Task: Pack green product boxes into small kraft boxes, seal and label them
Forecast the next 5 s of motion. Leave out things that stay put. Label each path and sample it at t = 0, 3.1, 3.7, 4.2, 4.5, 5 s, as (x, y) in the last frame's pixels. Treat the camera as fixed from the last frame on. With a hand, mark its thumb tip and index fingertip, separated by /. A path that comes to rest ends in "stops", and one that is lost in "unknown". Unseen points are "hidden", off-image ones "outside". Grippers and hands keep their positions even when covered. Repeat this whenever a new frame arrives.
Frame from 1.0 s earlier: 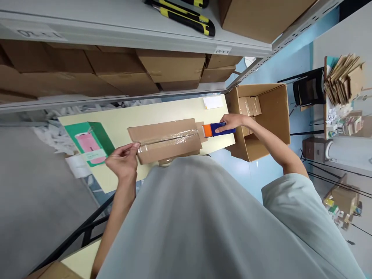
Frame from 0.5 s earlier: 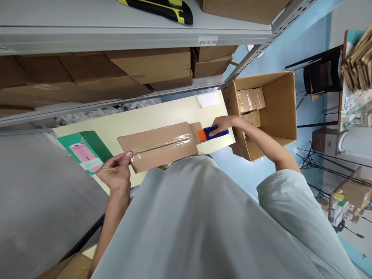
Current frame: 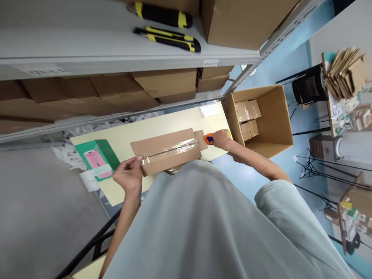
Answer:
small kraft box: (167, 152) (170, 151) (158, 146) (163, 150) stops
left hand: (140, 157)/(137, 159) (149, 150)/(143, 146) (124, 169)/(118, 161) (134, 172)/(136, 166) (124, 153)/(127, 145) (131, 169)/(125, 160)

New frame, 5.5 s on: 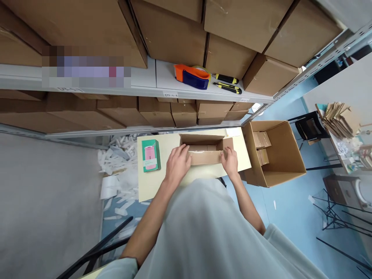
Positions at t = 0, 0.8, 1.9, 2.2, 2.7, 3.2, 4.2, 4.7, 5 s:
small kraft box: (203, 150) (203, 150) (204, 158) (204, 160) (194, 187) (151, 273) outside outside outside
left hand: (189, 155)/(189, 146) (190, 156)/(188, 154) (193, 174)/(179, 157) (187, 169)/(170, 161) (177, 219)/(155, 218) outside outside outside outside
right hand: (222, 153)/(223, 148) (220, 144)/(223, 141) (219, 141)/(223, 133) (224, 158)/(231, 148) (214, 170)/(215, 155) (167, 227)/(157, 210) outside outside outside

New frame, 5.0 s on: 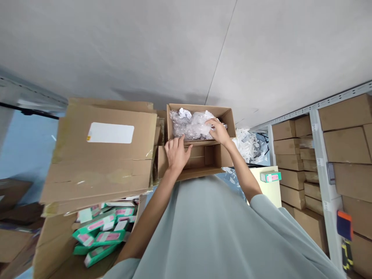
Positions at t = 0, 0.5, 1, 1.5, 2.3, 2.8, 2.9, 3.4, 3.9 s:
clear bubble wrap piece: (202, 124) (213, 148) (200, 159) (198, 157) (194, 161) stops
clear bubble wrap piece: (179, 124) (179, 124) (179, 124) (179, 124) (175, 120) (191, 130) (193, 132) (204, 162) (205, 155)
left hand: (191, 145)/(183, 135) (199, 152)/(203, 145) (194, 161)/(194, 156) (187, 161)/(180, 159) (178, 123)/(182, 122) (185, 133)/(189, 133) (190, 135)/(194, 135) (199, 160)/(204, 153) (190, 165)/(191, 154)
right hand: (210, 129)/(202, 124) (223, 150)/(222, 146) (213, 159)/(209, 156) (212, 160)/(208, 151) (197, 142)/(196, 140) (193, 141)/(193, 122) (194, 140)/(193, 123) (206, 164)/(201, 152) (211, 163)/(210, 150)

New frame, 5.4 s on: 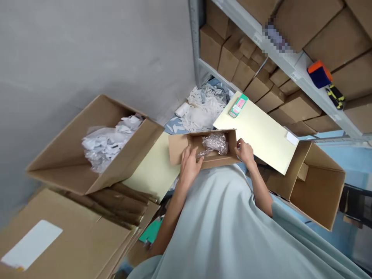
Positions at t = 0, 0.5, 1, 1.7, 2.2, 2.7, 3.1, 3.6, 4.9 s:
small kraft box: (209, 149) (266, 133) (263, 133) (268, 130) (273, 121) (272, 120) (272, 120) (272, 120) (269, 123)
green and pink product box: (238, 105) (238, 105) (238, 105) (238, 105) (238, 105) (238, 105) (239, 104) (249, 86) (263, 125)
clear bubble wrap piece: (205, 152) (253, 136) (254, 134) (255, 132) (255, 124) (255, 123) (255, 123) (255, 123) hidden
clear bubble wrap piece: (216, 143) (268, 134) (267, 132) (272, 130) (274, 123) (279, 116) (280, 114) (290, 116) (275, 127)
left hand: (201, 156)/(198, 147) (257, 137)/(257, 131) (257, 139)/(256, 138) (262, 125)/(265, 122) (270, 107)/(272, 111) (244, 102)/(242, 95) (237, 115)/(232, 106) (245, 100)/(238, 88) (257, 118)/(260, 111)
right hand: (237, 146)/(236, 144) (279, 143)/(278, 142) (272, 137)/(268, 137) (270, 139)/(269, 136) (274, 137)/(267, 137) (277, 121)/(274, 120) (274, 117)/(271, 116) (288, 119)/(287, 113) (279, 132)/(281, 127)

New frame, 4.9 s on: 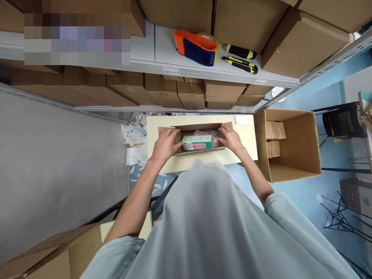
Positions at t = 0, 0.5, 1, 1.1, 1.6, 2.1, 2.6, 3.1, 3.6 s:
small kraft box: (199, 139) (200, 140) (179, 165) (174, 169) outside outside outside outside outside
green and pink product box: (197, 143) (198, 144) (181, 168) (176, 171) outside outside outside stops
clear bubble wrap piece: (210, 136) (208, 135) (186, 152) (181, 155) (104, 253) outside (94, 273) stops
left hand: (182, 143)/(180, 130) (185, 151)/(175, 141) (166, 183)/(155, 173) (162, 188)/(150, 179) outside outside outside outside outside
right hand: (218, 138)/(217, 130) (220, 146)/(224, 142) (204, 163)/(211, 155) (200, 167)/(208, 157) (118, 256)/(128, 230) outside/(98, 258) outside outside outside

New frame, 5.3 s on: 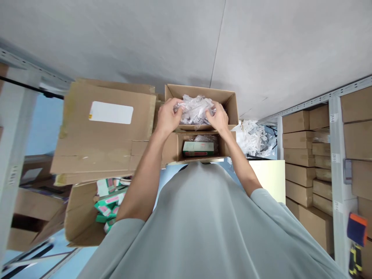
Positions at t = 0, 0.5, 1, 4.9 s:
long clear plastic wrap: (194, 109) (193, 111) (193, 114) (179, 112)
white packing sheet: (199, 101) (196, 99) (194, 96) (212, 90)
left hand: (183, 107)/(184, 105) (181, 104)/(180, 104) (178, 119)/(179, 117) (169, 107)/(164, 107)
right hand: (205, 110)/(208, 103) (208, 114)/(206, 107) (210, 115)/(210, 104) (223, 108)/(222, 108)

